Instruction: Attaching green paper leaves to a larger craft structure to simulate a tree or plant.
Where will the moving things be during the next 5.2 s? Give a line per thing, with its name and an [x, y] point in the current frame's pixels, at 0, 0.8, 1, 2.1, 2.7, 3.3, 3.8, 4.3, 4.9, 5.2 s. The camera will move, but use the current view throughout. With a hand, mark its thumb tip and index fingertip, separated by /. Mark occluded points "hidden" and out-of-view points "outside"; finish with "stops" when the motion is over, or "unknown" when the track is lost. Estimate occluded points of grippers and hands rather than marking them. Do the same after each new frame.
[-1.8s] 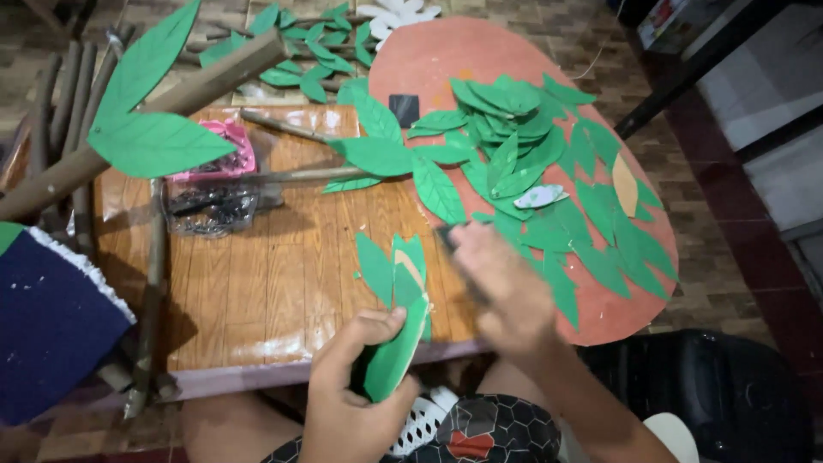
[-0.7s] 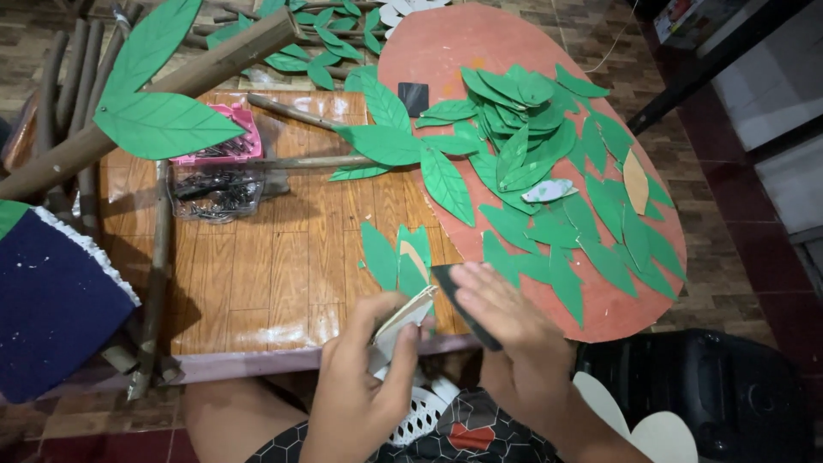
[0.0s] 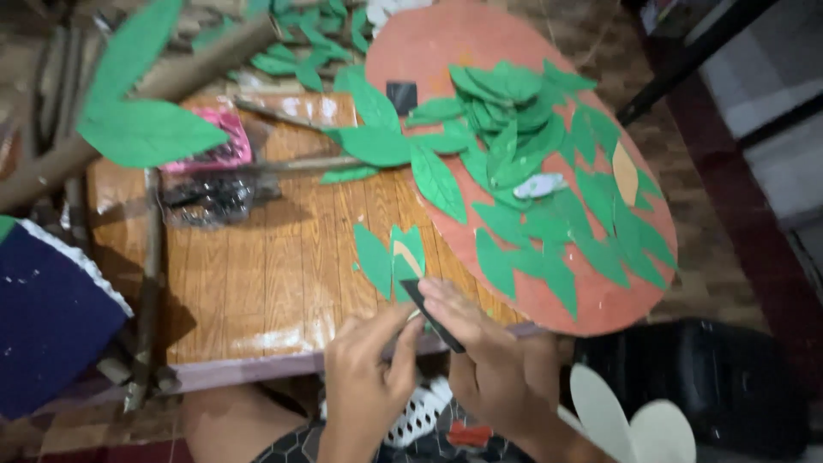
stack of green and white leaf cutouts: [404, 327] [406, 317] [406, 332] [413, 356] [422, 382] [410, 381] [409, 363] [393, 405] [386, 402] [399, 354]
black sandpaper sheet: [432, 315] [435, 294] [435, 303] [473, 323] [453, 307] [454, 305] [432, 379] [426, 366] [422, 368] [414, 349]
left hand: [412, 318]/[422, 309] [417, 314]/[428, 303] [416, 319]/[416, 340] [408, 306]/[420, 292] [435, 328]/[443, 296] [437, 327]/[448, 327] [428, 309]/[443, 321] [429, 322]/[452, 316] [416, 312]/[437, 315] [421, 312]/[438, 305]
right hand: [458, 328]/[425, 294] [466, 320]/[432, 272] [464, 316]/[432, 288] [470, 348]/[460, 319] [440, 336]/[444, 334] [447, 337]/[425, 334] [432, 403]/[406, 398] [440, 350]/[422, 351] [416, 375]/[409, 371] [454, 384]/[405, 384]

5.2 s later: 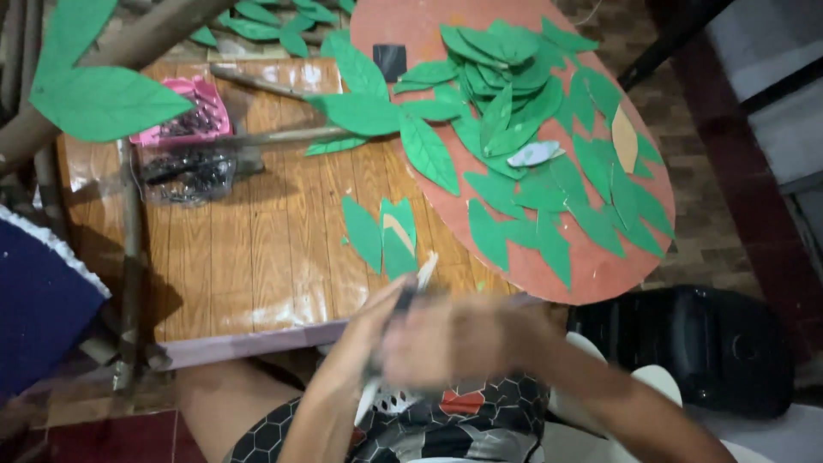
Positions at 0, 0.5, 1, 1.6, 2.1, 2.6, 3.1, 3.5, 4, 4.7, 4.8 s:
stack of green and white leaf cutouts: [388, 338] [390, 361] [389, 356] [389, 349] [395, 360] [388, 338] [403, 296] [409, 300] [409, 260] [367, 273] [370, 271]
black sandpaper sheet: [401, 334] [424, 311] [429, 335] [447, 277] [441, 309] [422, 311] [400, 384] [398, 389] [399, 324] [396, 431] [399, 427]
left hand: [411, 296]/[428, 288] [407, 299]/[433, 284] [407, 289]/[426, 274] [413, 287]/[440, 296] [408, 295]/[422, 288] [392, 270]/[407, 261] [419, 275]/[425, 280] [417, 244]/[416, 277] [405, 254]/[414, 283] [364, 216]/[367, 256] [357, 210]/[367, 243]
right hand: [442, 369]/[392, 371] [429, 317]/[401, 321] [437, 333]/[413, 321] [433, 280]/[429, 280] [443, 322]/[434, 304] [430, 315]/[395, 300] [526, 296]/[513, 295] [415, 383]/[379, 375] [407, 327]/[374, 333] [409, 450]/[375, 448] [417, 443]/[376, 437]

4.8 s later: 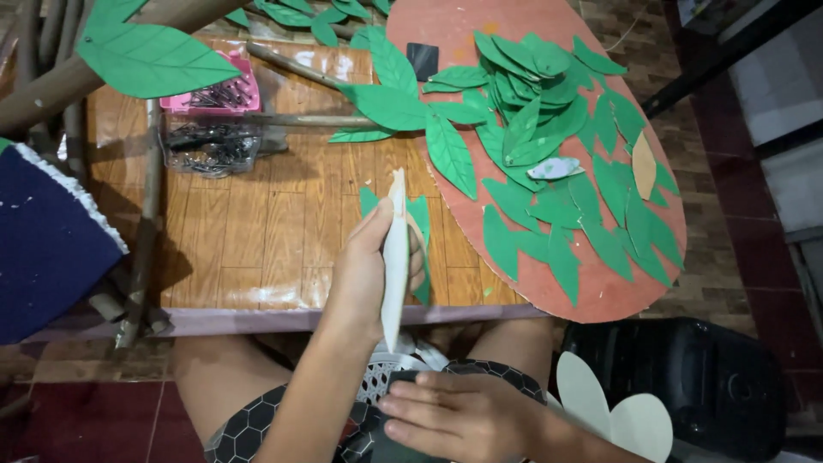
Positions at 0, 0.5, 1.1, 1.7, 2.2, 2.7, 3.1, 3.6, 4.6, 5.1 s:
stack of green and white leaf cutouts: [396, 261] [426, 295] [442, 302] [385, 250] [387, 243] [382, 243] [401, 216] [394, 246] [406, 226] [406, 221]
black sandpaper sheet: [410, 418] [410, 425] [404, 424] [440, 358] [388, 330] [382, 327] [399, 284] [387, 333] [425, 284] [418, 285]
left hand: [390, 200]/[397, 233] [419, 213]/[431, 246] [431, 216]/[467, 231] [388, 192]/[392, 222] [385, 199]/[388, 232] [382, 202]/[383, 241] [392, 216]/[399, 248] [395, 212]/[396, 253] [384, 229]/[387, 252] [371, 237]/[374, 259]
right hand: [428, 436]/[386, 426] [429, 420]/[398, 407] [426, 406]/[414, 399] [454, 358]/[424, 343] [392, 329]/[360, 323] [389, 321]/[354, 318] [396, 296]/[370, 284] [392, 322]/[359, 324] [467, 300]/[401, 266] [462, 294]/[394, 264]

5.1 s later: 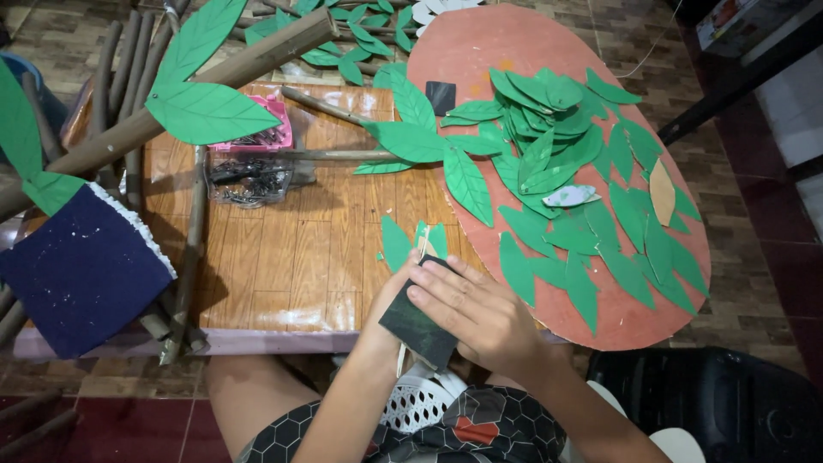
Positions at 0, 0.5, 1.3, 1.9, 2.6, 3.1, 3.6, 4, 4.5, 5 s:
stack of green and white leaf cutouts: [422, 248] [422, 249] [420, 245] [423, 276] [430, 288] [456, 269] [446, 274] [425, 324] [428, 291] [411, 284]
black sandpaper sheet: [426, 311] [422, 310] [422, 310] [414, 359] [416, 384] [440, 339] [425, 337] [449, 322] [429, 367] [434, 423]
left hand: [388, 263]/[392, 284] [383, 268]/[387, 289] [421, 251]/[428, 274] [420, 250]/[429, 276] [424, 258]/[443, 268] [442, 268]/[454, 252] [431, 236]/[430, 270] [461, 287]/[469, 290] [441, 273]/[444, 294] [407, 226]/[415, 268]
right hand: [466, 320]/[405, 292] [458, 333]/[402, 292] [463, 319]/[401, 291] [417, 345]/[397, 332] [422, 365]/[405, 372] [455, 294]/[447, 285] [464, 324]/[443, 313] [430, 344]/[452, 337] [436, 360]/[407, 350] [427, 445]/[406, 445]

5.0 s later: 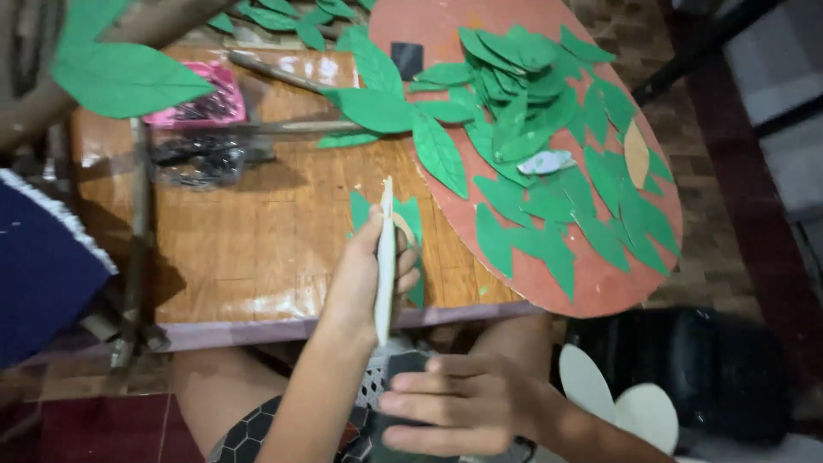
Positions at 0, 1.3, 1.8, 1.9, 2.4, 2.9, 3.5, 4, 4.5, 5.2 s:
stack of green and white leaf cutouts: [386, 264] [390, 234] [386, 233] [409, 236] [432, 240] [429, 269] [430, 270] [424, 285] [426, 329] [407, 375]
black sandpaper sheet: [414, 409] [463, 340] [451, 310] [437, 277] [503, 242] [468, 294] [504, 289] [446, 305] [453, 336] [447, 325]
left hand: [379, 201]/[389, 247] [375, 218]/[358, 208] [369, 225]/[335, 224] [379, 239]/[346, 231] [408, 266]/[421, 248] [425, 295]/[444, 293] [419, 252]/[420, 299] [417, 278]/[416, 317] [444, 321]/[439, 342] [425, 313]/[452, 309]
right hand: [408, 432]/[386, 434] [476, 364]/[453, 321] [458, 326]/[439, 298] [455, 320]/[432, 275] [488, 259]/[504, 214] [479, 321]/[453, 273] [523, 307]/[494, 265] [465, 248]/[475, 262] [455, 337]/[441, 329] [481, 255]/[465, 272]

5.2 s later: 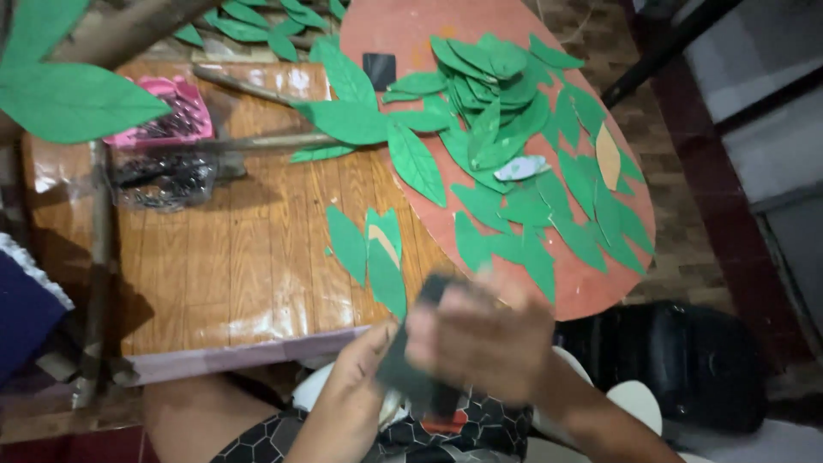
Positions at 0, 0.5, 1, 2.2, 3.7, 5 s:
stack of green and white leaf cutouts: [391, 401] [395, 407] [400, 355] [418, 324] [409, 315] [414, 354]
black sandpaper sheet: [431, 345] [432, 349] [517, 209] [470, 273] [426, 371] [526, 187]
left hand: [407, 334]/[435, 327] [417, 331]/[443, 340] [394, 351]/[404, 376] [402, 312]/[405, 351] [384, 310]/[394, 341] [406, 337]/[415, 362]
right hand: [461, 270]/[446, 288] [501, 267]/[467, 280] [531, 229]/[503, 188] [479, 294]/[452, 255] [452, 340]/[438, 321] [532, 261]/[514, 220]

